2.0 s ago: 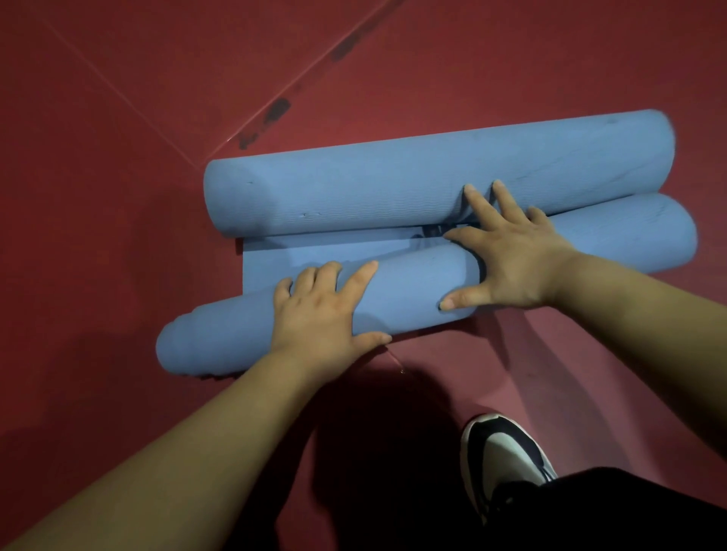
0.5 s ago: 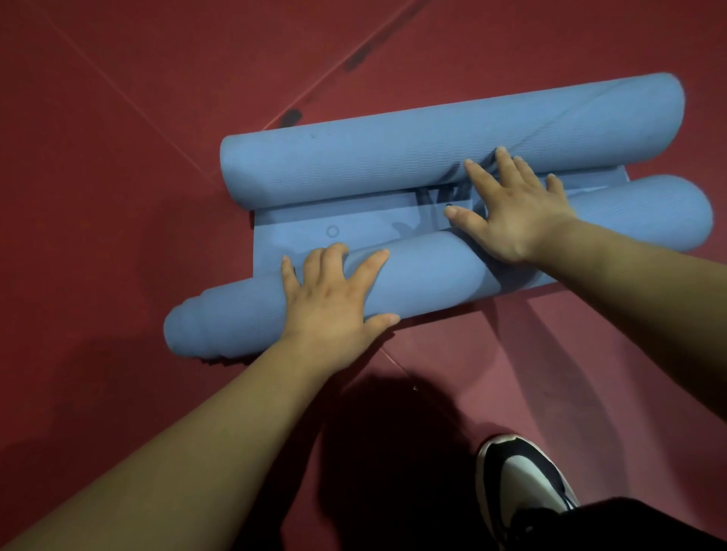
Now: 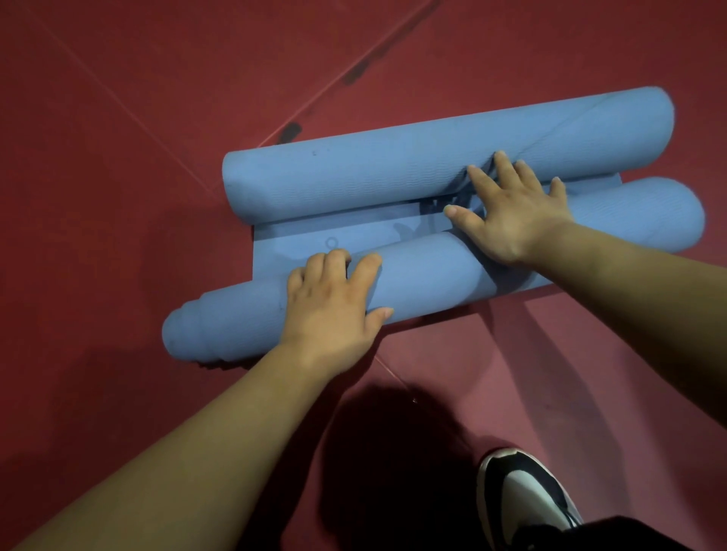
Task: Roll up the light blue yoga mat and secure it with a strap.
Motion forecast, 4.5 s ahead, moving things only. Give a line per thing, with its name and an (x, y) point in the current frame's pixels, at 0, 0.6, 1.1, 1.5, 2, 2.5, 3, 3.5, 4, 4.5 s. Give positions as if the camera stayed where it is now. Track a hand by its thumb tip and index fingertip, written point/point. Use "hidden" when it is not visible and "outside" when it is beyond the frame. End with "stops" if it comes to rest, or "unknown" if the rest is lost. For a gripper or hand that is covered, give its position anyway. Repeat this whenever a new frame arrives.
light blue yoga mat: (434, 244) (431, 232) (429, 225) (426, 215) (422, 209) (419, 207) (435, 350) (429, 344) (427, 332) (428, 319)
left hand: (387, 310)/(367, 261) (383, 299)/(359, 253) (377, 294)/(355, 243) (384, 288)/(353, 231) (388, 278)/(355, 212) (391, 265)/(372, 188) (383, 424)/(373, 332) (394, 356)/(358, 289) (394, 342)/(359, 284) (387, 309)/(350, 258)
right hand: (450, 206)/(474, 167) (449, 192)/(474, 159) (445, 187)/(472, 152) (444, 179)/(474, 142) (438, 174)/(469, 137) (455, 253)/(455, 175) (477, 411)/(469, 325) (445, 320)/(460, 253) (444, 291)/(459, 238) (439, 271)/(455, 229)

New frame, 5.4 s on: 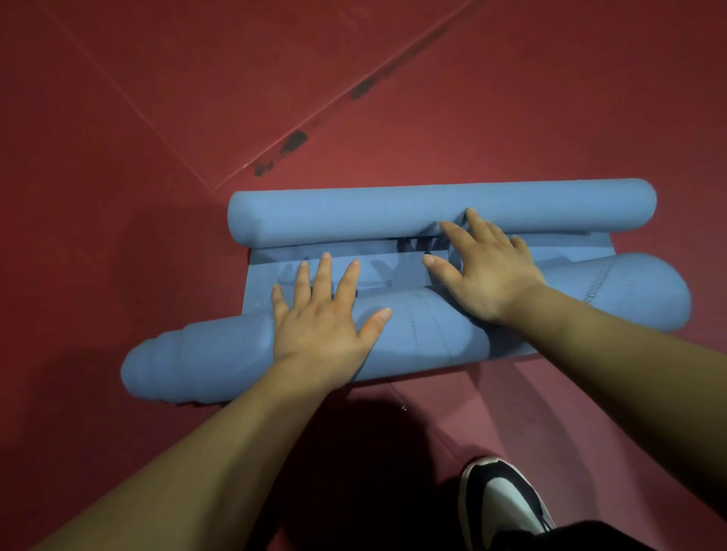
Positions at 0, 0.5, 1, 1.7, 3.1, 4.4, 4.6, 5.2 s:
light blue yoga mat: (411, 309) (406, 305) (406, 301) (406, 289) (404, 270) (395, 240) (399, 266) (417, 357)
left hand: (384, 307)/(352, 257) (384, 309)/(355, 258) (385, 293)/(353, 246) (377, 283)/(349, 239) (383, 306)/(353, 248) (362, 290)/(351, 209) (365, 319)/(354, 236) (372, 412)/(357, 314)
right hand: (430, 255)/(447, 220) (425, 248)/(443, 214) (424, 255)/(441, 212) (423, 236)/(442, 205) (421, 219)/(442, 176) (414, 202)/(438, 163) (416, 226)/(441, 184) (419, 312)/(449, 258)

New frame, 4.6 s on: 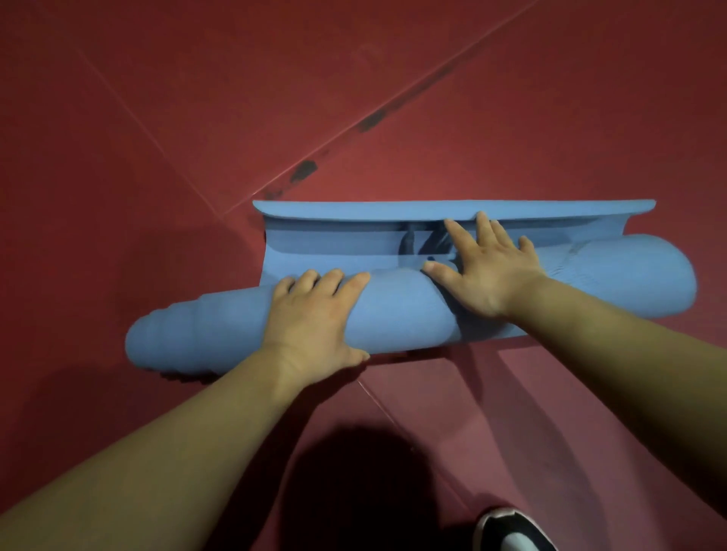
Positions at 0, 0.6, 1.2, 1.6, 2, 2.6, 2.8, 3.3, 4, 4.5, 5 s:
light blue yoga mat: (409, 301) (427, 400) (424, 394) (426, 384) (425, 370) (422, 349) (421, 349) (423, 359) (415, 380) (441, 382) (311, 335)
left hand: (372, 356)/(362, 270) (380, 462)/(365, 351) (380, 379)/(346, 316) (377, 373)/(346, 319) (384, 345)/(348, 287) (376, 304)/(344, 281) (378, 303)/(346, 292) (392, 328)/(355, 310) (569, 369)/(549, 303) (598, 382)/(575, 295) (309, 329)/(229, 235)
right hand: (427, 261)/(452, 219) (431, 352)/(461, 294) (429, 338)/(467, 279) (429, 320)/(467, 265) (432, 312)/(469, 261) (430, 301)/(466, 256) (430, 299)/(462, 261) (446, 314)/(470, 290) (633, 325)/(725, 322) (715, 305)/outside (462, 159)/(586, 128)

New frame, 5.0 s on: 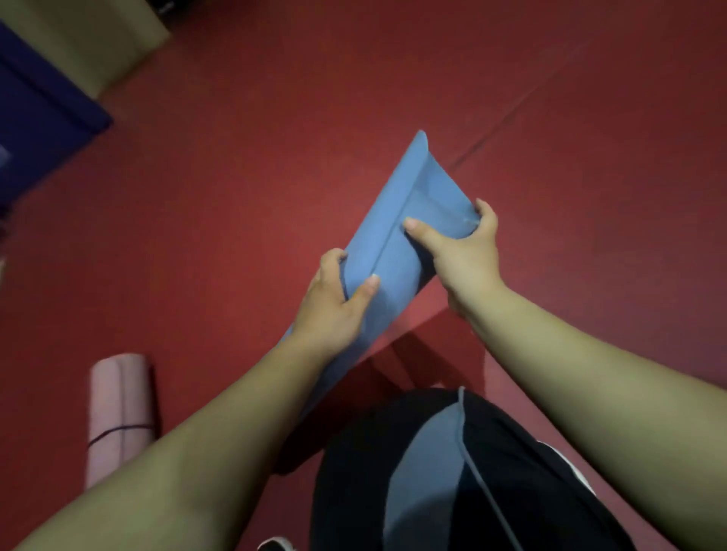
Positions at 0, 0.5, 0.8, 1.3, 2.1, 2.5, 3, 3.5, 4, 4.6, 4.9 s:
light blue yoga mat: (375, 284) outside outside outside outside outside outside outside (123, 503) (187, 548) outside
left hand: (373, 280)/(348, 256) outside outside unknown
right hand: (406, 224)/(474, 199) outside outside unknown

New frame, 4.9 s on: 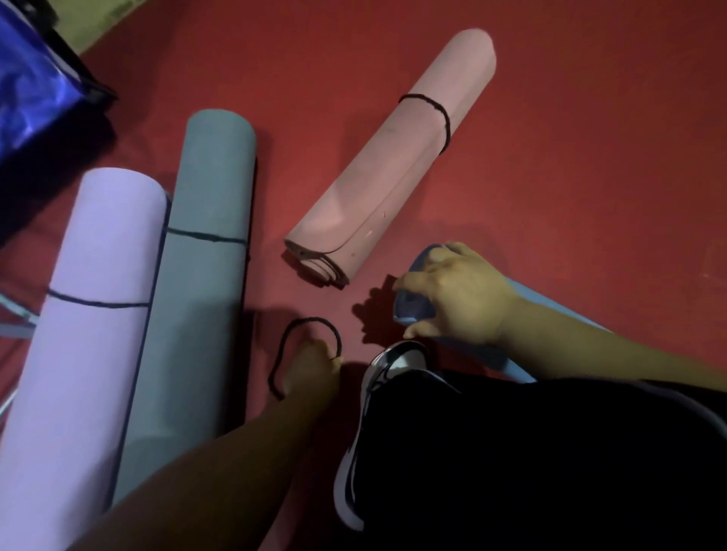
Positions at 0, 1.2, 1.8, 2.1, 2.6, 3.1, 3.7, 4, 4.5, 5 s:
light blue yoga mat: (505, 347) hidden hidden hidden hidden hidden hidden outside outside outside

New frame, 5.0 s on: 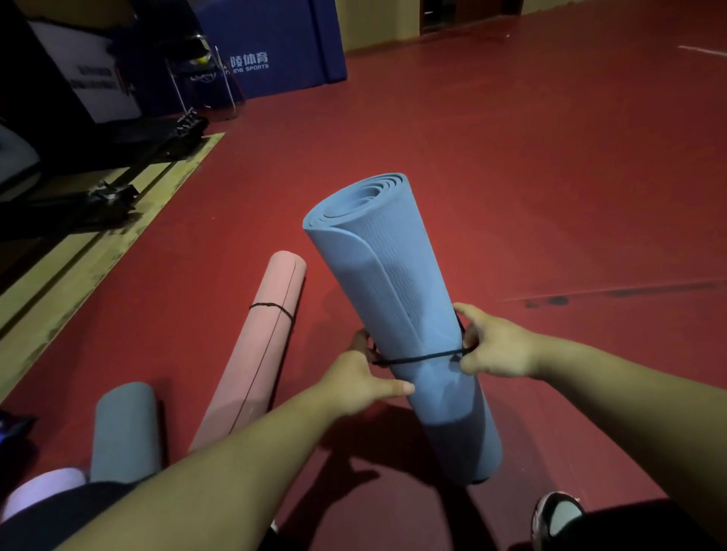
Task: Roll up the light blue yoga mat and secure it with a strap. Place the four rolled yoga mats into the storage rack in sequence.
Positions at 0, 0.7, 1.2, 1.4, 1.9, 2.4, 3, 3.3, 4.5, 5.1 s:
light blue yoga mat: (415, 335) (421, 324) (384, 275) (349, 251) outside hidden hidden hidden hidden hidden
black elastic strap loop: (420, 358) (429, 353) (388, 293) (354, 267) outside hidden hidden hidden hidden hidden
left hand: (407, 393)/(382, 340) (414, 305)/(380, 279) (353, 201)/(324, 179) (315, 196)/(294, 181) outside unknown
right hand: (463, 367)/(443, 307) (444, 325)/(433, 253) (378, 213)/(390, 186) (336, 200)/(339, 165) outside unknown

